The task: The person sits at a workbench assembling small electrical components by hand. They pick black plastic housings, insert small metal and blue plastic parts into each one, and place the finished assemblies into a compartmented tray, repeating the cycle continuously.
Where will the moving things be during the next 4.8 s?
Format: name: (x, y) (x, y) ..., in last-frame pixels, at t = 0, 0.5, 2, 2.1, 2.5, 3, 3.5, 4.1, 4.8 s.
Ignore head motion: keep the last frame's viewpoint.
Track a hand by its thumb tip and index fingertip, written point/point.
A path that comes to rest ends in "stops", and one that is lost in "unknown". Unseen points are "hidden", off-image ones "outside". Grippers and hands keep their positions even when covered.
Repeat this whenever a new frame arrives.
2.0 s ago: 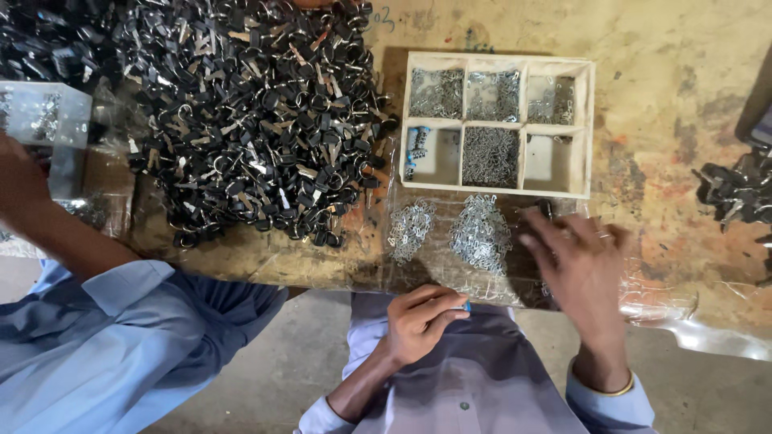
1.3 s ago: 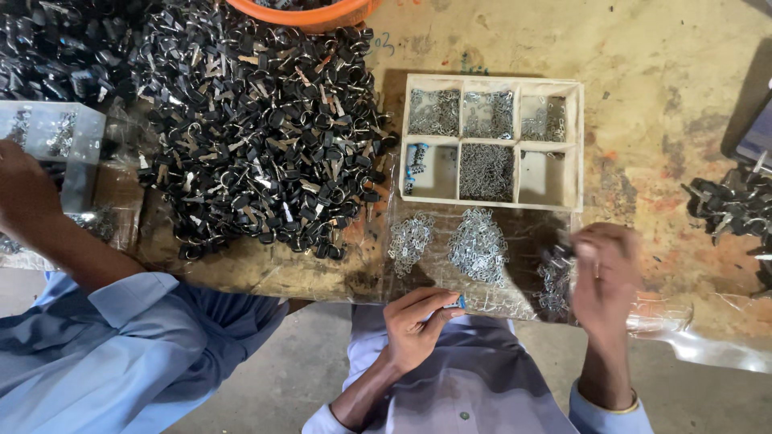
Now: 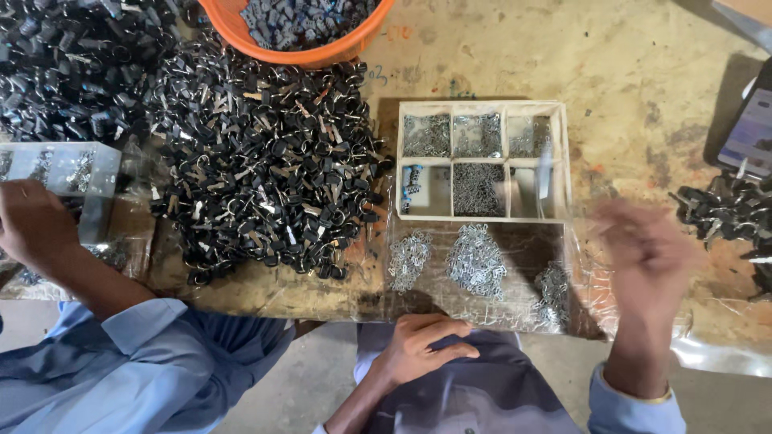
bunch of black-headed keys: (611, 293) (750, 261) (722, 258) stops
left hand: (472, 353)/(465, 329) (428, 263)/(423, 251) (461, 184)/(461, 173) (460, 185)/(460, 173) (460, 191)/(462, 170) (462, 196)/(461, 176) (465, 199)/(461, 181) stops
right hand: (568, 260)/(574, 246) (735, 247)/(744, 232) (509, 230)/(508, 217) (497, 219)/(496, 206) (480, 194)/(483, 181) (491, 186)/(489, 172) (482, 191)/(481, 183) (481, 189)/(474, 178) (478, 191)/(469, 183)

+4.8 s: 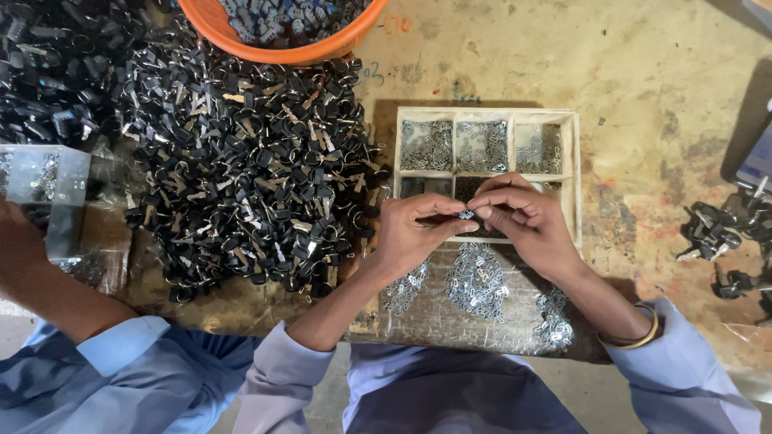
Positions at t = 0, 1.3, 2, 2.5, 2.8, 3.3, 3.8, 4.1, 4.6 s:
right hand: (482, 213)/(472, 204) (497, 204)/(493, 182) (479, 212)/(471, 203) (478, 211)/(470, 203) (486, 209)/(477, 196) (492, 198)/(499, 189) (480, 213)/(472, 200) (490, 204)/(482, 189) (493, 204)/(492, 194)

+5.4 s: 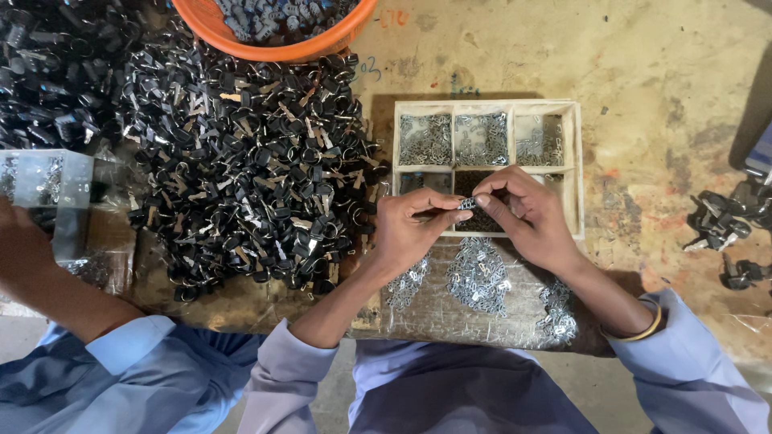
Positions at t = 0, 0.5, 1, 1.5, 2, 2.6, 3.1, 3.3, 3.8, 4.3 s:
blue-tipped metal lock cylinder: (467, 204) (467, 204) (468, 200) (457, 238) (452, 349) (454, 336) (459, 338) (457, 338) (453, 335) (458, 340)
left hand: (460, 212)/(458, 203) (462, 212)/(459, 203) (460, 211)/(457, 202) (448, 252)/(439, 239) (448, 358)/(439, 338) (449, 347)/(446, 332) (449, 350)/(448, 337) (454, 348)/(447, 337) (447, 348)/(442, 330) (456, 351)/(450, 335)
right hand: (481, 201)/(479, 193) (485, 207)/(478, 194) (525, 217)/(515, 202) (541, 279)/(549, 265) (510, 363)/(538, 321) (485, 350)/(483, 339) (468, 347)/(471, 333) (480, 351)/(475, 334) (483, 357)/(492, 325) (491, 358)/(487, 345)

